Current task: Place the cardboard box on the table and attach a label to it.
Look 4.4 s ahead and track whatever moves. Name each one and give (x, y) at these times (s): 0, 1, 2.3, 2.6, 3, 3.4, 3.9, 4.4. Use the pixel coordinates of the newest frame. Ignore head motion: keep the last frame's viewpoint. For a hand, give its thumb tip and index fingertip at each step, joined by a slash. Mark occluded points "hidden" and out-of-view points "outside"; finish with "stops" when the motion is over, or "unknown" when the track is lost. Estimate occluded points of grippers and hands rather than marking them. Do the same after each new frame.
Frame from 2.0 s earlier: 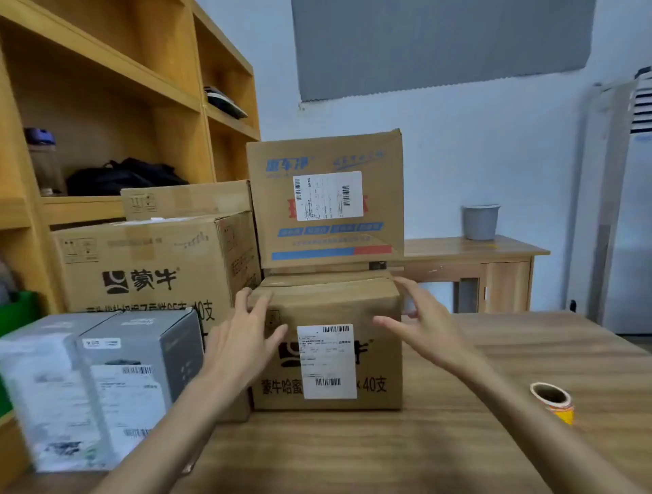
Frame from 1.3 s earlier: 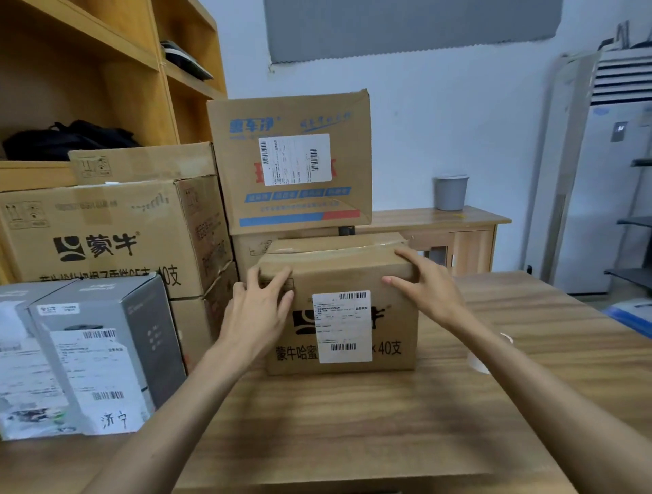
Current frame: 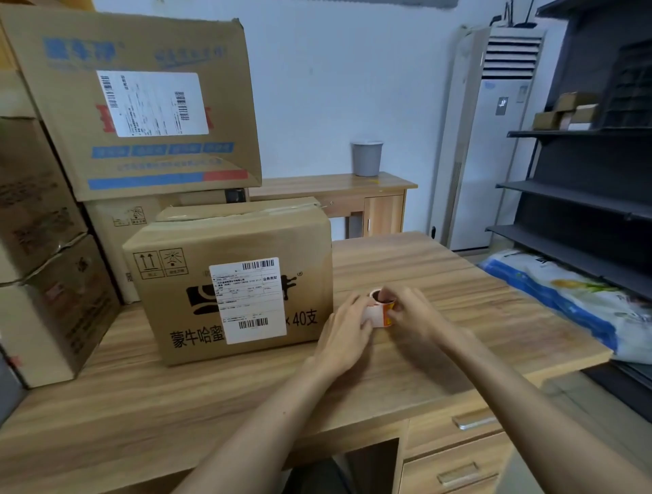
roll of orange labels: (382, 308) (402, 329) (404, 324) (404, 323) (404, 323) (404, 323) (396, 331) (396, 331)
orange fragile sticker: hidden (397, 336) (392, 344) (393, 342) (405, 342) (434, 348) (378, 308) (278, 289)
left hand: (367, 321)/(379, 303) (378, 327)/(381, 332) (382, 330)/(392, 333) (377, 329)/(382, 333) (372, 328)/(379, 334) (374, 328)/(382, 331) (367, 294)/(367, 304) (269, 290)/(273, 305)
right hand: (392, 314)/(383, 307) (400, 332)/(403, 324) (389, 334)/(395, 338) (400, 336)/(402, 342) (420, 345)/(423, 349) (453, 350)/(455, 354) (391, 318)/(394, 322) (281, 318)/(295, 322)

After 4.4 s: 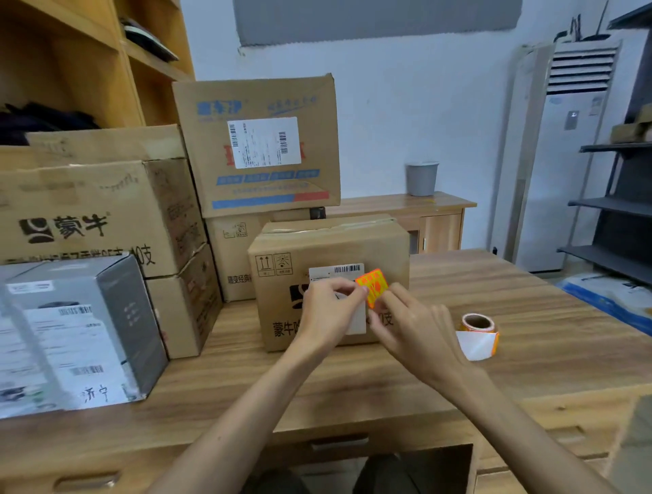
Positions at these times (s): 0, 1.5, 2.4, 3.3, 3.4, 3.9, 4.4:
orange fragile sticker: (372, 286) (267, 270) (269, 267) (276, 276) (277, 277) stops
left hand: (363, 287)/(366, 300) (259, 264)/(256, 273) (260, 264)/(245, 260) (267, 267)/(261, 254) (267, 267)/(261, 255) (276, 278)/(263, 255) (280, 287)/(261, 257)
right hand: (376, 309)/(387, 313) (277, 263)/(285, 270) (281, 268)/(295, 265) (285, 265)/(303, 250) (288, 264)/(304, 249) (291, 281)/(306, 248) (290, 287)/(308, 248)

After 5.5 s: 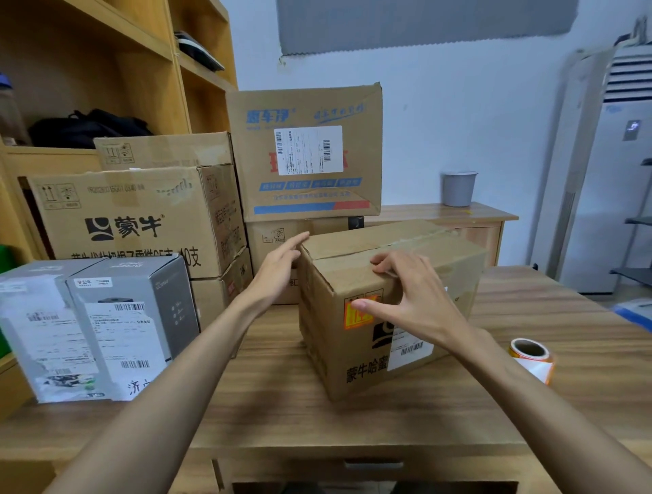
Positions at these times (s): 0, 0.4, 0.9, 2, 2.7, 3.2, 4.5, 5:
small cardboard box with black print: (388, 304) (370, 320) (370, 323) (383, 308) stops
roll of orange labels: (531, 360) (531, 360) (531, 360) (531, 360) (532, 360) (536, 366) (551, 373) (552, 374)
left hand: (294, 252)/(309, 233) (293, 284)/(303, 251) (319, 301)/(319, 267) (482, 367)/(486, 344) (520, 369)/(512, 359) (492, 355)/(498, 359) (508, 367)/(520, 373) (512, 368)/(522, 371)
right hand: (358, 301)/(375, 272) (352, 315)/(383, 280) (418, 298)/(419, 270) (505, 333)/(512, 339) (540, 367)/(528, 359) (533, 368)/(526, 358) (512, 374)/(524, 383) (519, 374)/(526, 382)

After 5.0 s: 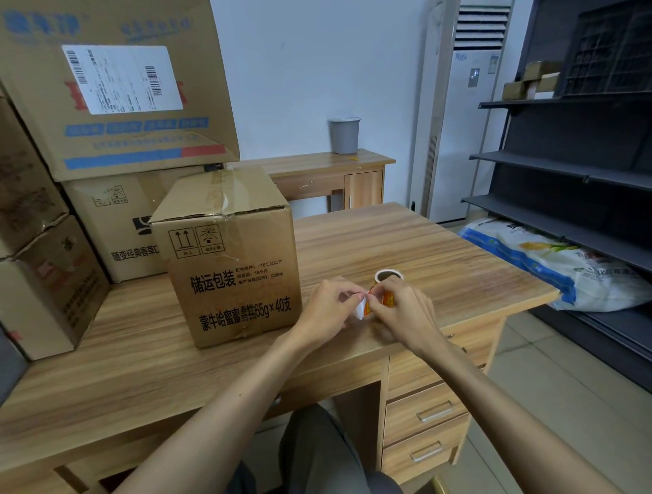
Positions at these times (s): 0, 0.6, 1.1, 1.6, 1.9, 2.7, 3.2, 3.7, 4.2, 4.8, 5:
orange fragile sticker: (368, 305) (388, 297) (411, 288) (342, 263) (303, 257) (181, 257) (168, 243) (171, 244) stops
left hand: (361, 292)/(370, 292) (353, 288)/(361, 291) (352, 285)/(360, 287) (336, 246)/(337, 265) (299, 254)/(303, 267) (165, 251)/(172, 257) (158, 238)/(160, 247) (161, 237)/(161, 246) (163, 236)/(142, 223) (164, 231)/(160, 219) (165, 236)/(160, 217)
right hand: (368, 296)/(373, 301) (397, 296)/(400, 303) (427, 285)/(429, 293) (356, 273)/(364, 279) (309, 274)/(317, 275) (209, 245)/(211, 253) (194, 233)/(201, 241) (197, 235)/(205, 244) (201, 226)/(223, 224) (187, 227)/(209, 218) (189, 231)/(210, 217)

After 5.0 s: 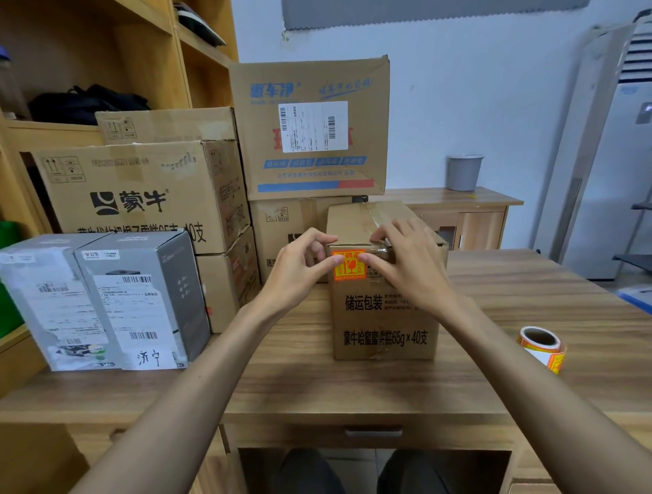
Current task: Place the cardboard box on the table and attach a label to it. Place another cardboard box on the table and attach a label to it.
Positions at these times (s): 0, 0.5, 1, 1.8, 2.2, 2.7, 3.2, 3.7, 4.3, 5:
small cardboard box with black print: (384, 285) (384, 285) (384, 285) (383, 291) (383, 287) (420, 278) (480, 259) (505, 242) (514, 235) (516, 232)
orange fragile sticker: (349, 265) (350, 263) (350, 264) (321, 253) (306, 247) hidden hidden hidden hidden hidden
left hand: (340, 255)/(337, 239) (347, 276)/(335, 237) (337, 254)/(337, 239) (319, 247)/(322, 228) (381, 281)/(348, 240) (370, 261)/(363, 228) (434, 236)/(435, 211) (467, 219)/(468, 199) (481, 212)/(480, 194) (330, 157)/(327, 147)
right hand: (361, 254)/(376, 244) (354, 276)/(378, 245) (362, 247)/(380, 245) (352, 257)/(360, 241) (450, 222)/(463, 206) (482, 215)/(497, 222) (548, 210)/(566, 197) (559, 221)/(571, 196) (565, 216)/(576, 189) (422, 170)/(429, 167)

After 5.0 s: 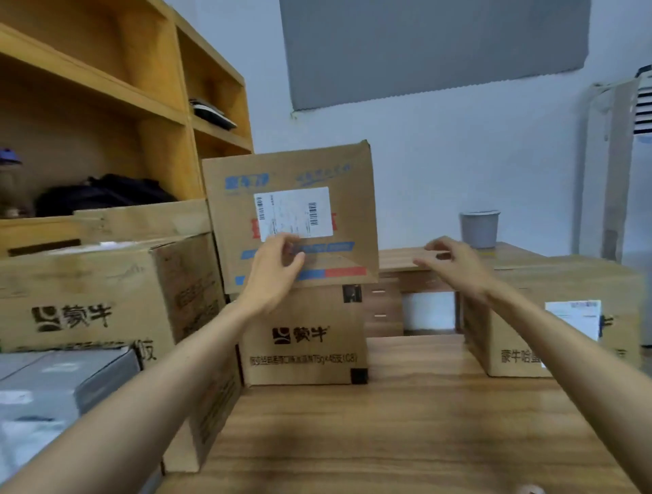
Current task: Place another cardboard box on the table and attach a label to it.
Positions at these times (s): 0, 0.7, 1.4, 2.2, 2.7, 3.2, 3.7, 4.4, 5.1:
large cardboard box with blue and red print: (292, 218) (300, 219) (340, 209) (356, 374) (345, 388) (329, 398) stops
roll of orange labels: (530, 490) (530, 490) (530, 490) (530, 490) (530, 490) (530, 490) outside outside outside
left hand: (301, 252)/(299, 240) (236, 190)/(209, 187) (249, 190)/(215, 149) (261, 359)/(229, 302) (248, 386)/(236, 332) outside outside outside outside
right hand: (412, 261)/(422, 254) (339, 205)/(366, 195) (417, 209)/(447, 173) (445, 386)/(483, 338) (436, 414)/(464, 356) outside outside outside outside

